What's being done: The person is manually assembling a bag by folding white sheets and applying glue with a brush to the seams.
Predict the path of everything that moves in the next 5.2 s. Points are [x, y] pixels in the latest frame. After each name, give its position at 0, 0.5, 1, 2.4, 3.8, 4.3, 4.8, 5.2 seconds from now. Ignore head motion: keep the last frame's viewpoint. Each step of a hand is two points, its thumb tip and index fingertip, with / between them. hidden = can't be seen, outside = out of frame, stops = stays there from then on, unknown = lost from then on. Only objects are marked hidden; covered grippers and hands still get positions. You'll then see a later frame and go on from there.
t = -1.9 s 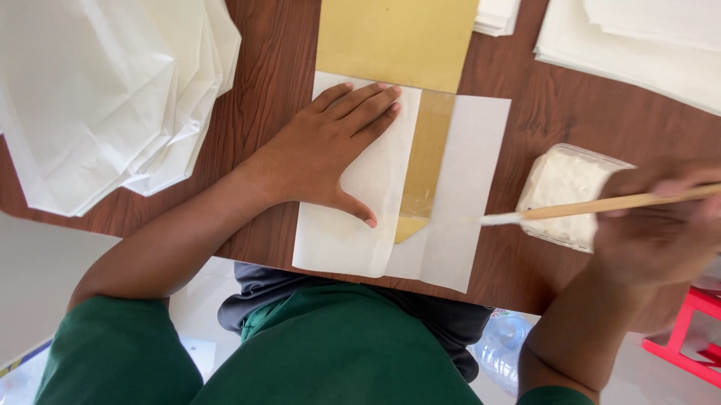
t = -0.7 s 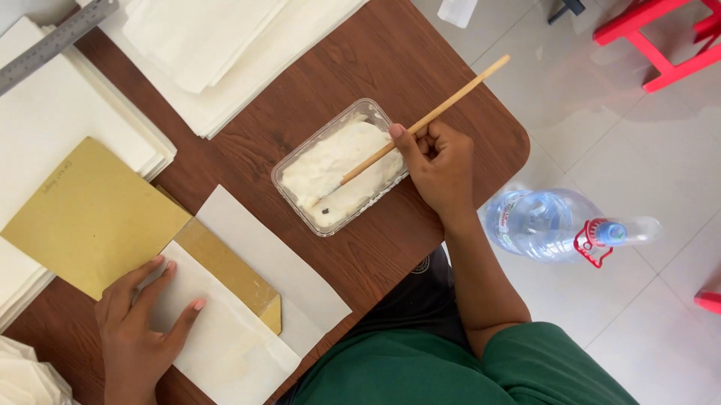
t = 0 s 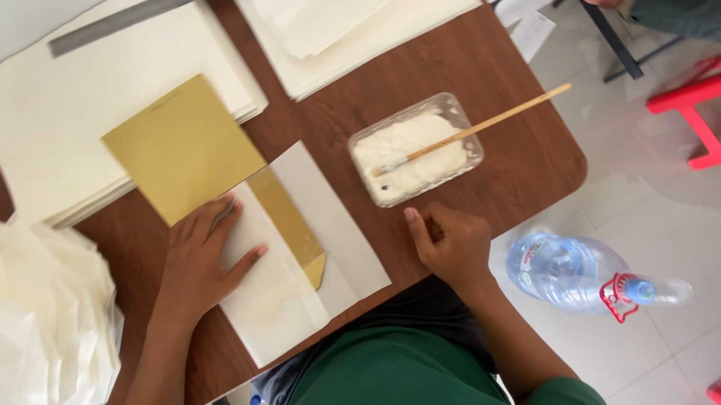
white paper sheet folded into a bag: [291, 254] [275, 262] [259, 270] [246, 270] [245, 271] [253, 271] stops
left hand: [259, 249]/[238, 208] [264, 258]/[236, 211] [262, 260]/[234, 211] [260, 255]/[229, 204] [230, 232]/[232, 196] [226, 232]/[231, 198] [226, 231]/[231, 198] [227, 230]/[223, 198]
right hand: [412, 211]/[431, 239] [350, 254]/[361, 264] [292, 241]/[310, 246] [260, 246]/[268, 250] [250, 253]/[258, 256] [273, 234]/[260, 215] [284, 317]/[270, 254] [313, 371]/[289, 294]

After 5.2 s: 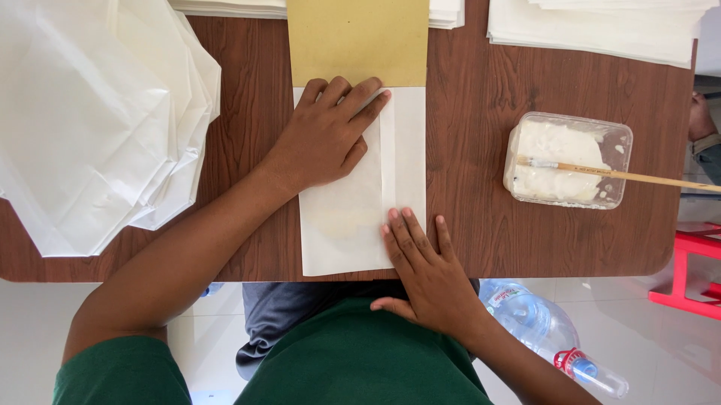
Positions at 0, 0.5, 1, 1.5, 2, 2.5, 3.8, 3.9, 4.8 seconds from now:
white paper sheet folded into a bag: [363, 180] [364, 180] [373, 178] [368, 181] [368, 179] [370, 192] [362, 169] [363, 168] [360, 163]
left hand: [360, 128]/[382, 95] [359, 128]/[386, 98] [366, 294]/[401, 208] [319, 256]/[348, 239] [322, 241]/[352, 211] [366, 245]/[367, 211] [360, 167]/[356, 172] [359, 163]/[358, 170] [359, 147]/[356, 154]
right hand: [367, 308]/[382, 226] [409, 300]/[396, 271] [438, 221]/[428, 208] [429, 218]/[421, 209] [428, 221]/[419, 210] [417, 219]/[418, 218] [376, 171]/[376, 178] [375, 167]/[371, 168] [373, 157]/[372, 160]

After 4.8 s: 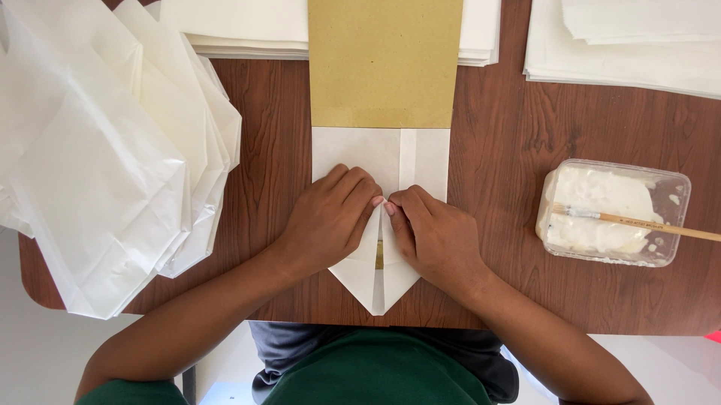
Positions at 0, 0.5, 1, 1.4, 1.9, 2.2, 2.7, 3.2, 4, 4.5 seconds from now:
left hand: [379, 197]/[376, 201] [377, 206]/[369, 201] [372, 201]/[366, 199] [374, 202]/[365, 203] [361, 223]/[343, 224] [346, 225]/[343, 227] [343, 223]/[339, 227] [340, 224]/[346, 230] [346, 229]/[339, 233] [342, 233]/[345, 221]
right hand: [394, 205]/[393, 207] [393, 205]/[394, 202] [393, 224]/[391, 197] [399, 253]/[395, 195] [408, 238]/[400, 215] [401, 229]/[404, 223] [403, 227]/[399, 219] [405, 228]/[400, 223] [412, 233]/[397, 241] [399, 230]/[398, 216]

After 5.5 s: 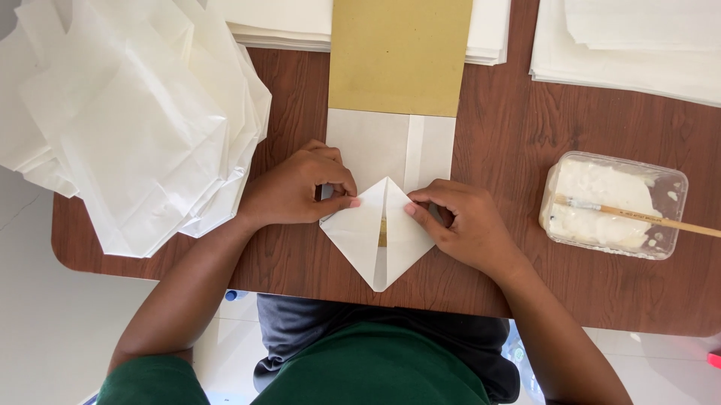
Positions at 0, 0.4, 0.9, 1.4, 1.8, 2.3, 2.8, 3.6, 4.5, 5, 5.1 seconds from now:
left hand: [353, 200]/[351, 205] [352, 200]/[347, 204] [347, 201]/[344, 205] [344, 204]/[349, 205] [341, 208]/[347, 210] [352, 207]/[352, 201] [366, 207]/[368, 202] [355, 205]/[364, 202] [350, 233]/[349, 234] [357, 206]/[375, 194] [358, 206]/[374, 194]
right hand: [411, 204]/[404, 201] [411, 208]/[408, 206] [422, 206]/[409, 196] [413, 205]/[398, 204] [413, 214]/[397, 210] [415, 217]/[402, 230] [396, 208]/[407, 194] [409, 213]/[402, 211] [380, 283]/[383, 289] [402, 278]/[394, 274] [399, 274]/[392, 275]

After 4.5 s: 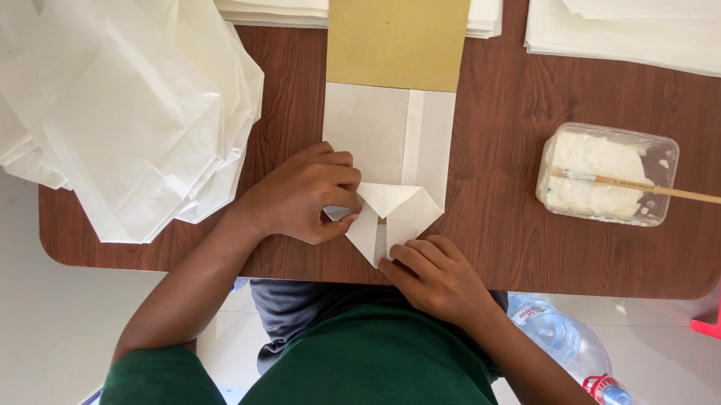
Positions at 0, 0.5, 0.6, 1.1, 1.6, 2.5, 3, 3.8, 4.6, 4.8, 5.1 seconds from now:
white paper sheet folded into a bag: [384, 171] [390, 172] [389, 173] [401, 175] [400, 174] [394, 166] stops
left hand: [354, 214]/[353, 215] [359, 187]/[377, 174] [360, 187]/[376, 175] [377, 260]/[383, 236] [358, 230]/[372, 227] [364, 232]/[363, 234] [369, 240]/[365, 233] [362, 228]/[363, 234] [370, 235]/[369, 236] stops
right hand: [386, 263]/[389, 269] [407, 257]/[399, 254] [404, 254]/[397, 255] [423, 254]/[416, 255] [423, 248]/[428, 228] [413, 239]/[416, 227] [424, 229]/[420, 230] [410, 239]/[411, 241] [409, 241]/[411, 240] [411, 235]/[411, 235] [410, 234]/[410, 234]

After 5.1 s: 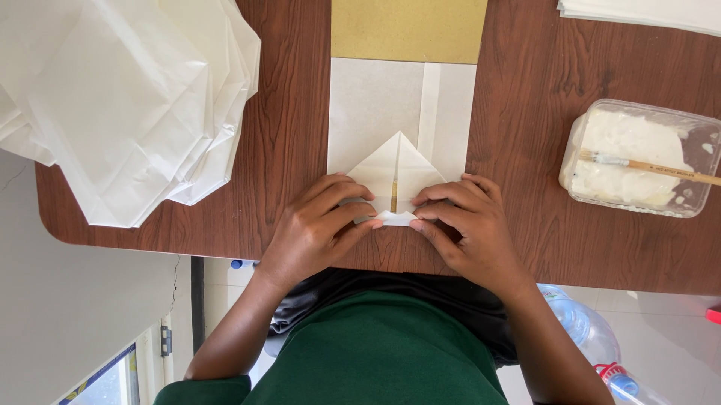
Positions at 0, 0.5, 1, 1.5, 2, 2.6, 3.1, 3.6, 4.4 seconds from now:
left hand: [376, 219]/[372, 216] [379, 208]/[374, 212] [379, 203]/[370, 203] [380, 186]/[368, 195] [364, 186]/[363, 189] [371, 231]/[375, 183] [384, 259]/[385, 161] [374, 223]/[381, 141] [373, 236]/[391, 117]
right hand: [415, 220]/[414, 220] [411, 208]/[412, 213] [402, 202]/[408, 206] [398, 196]/[410, 203] [407, 210]/[419, 228] [405, 225]/[407, 180] [386, 243]/[410, 175] [383, 257]/[405, 164] [372, 223]/[393, 161]

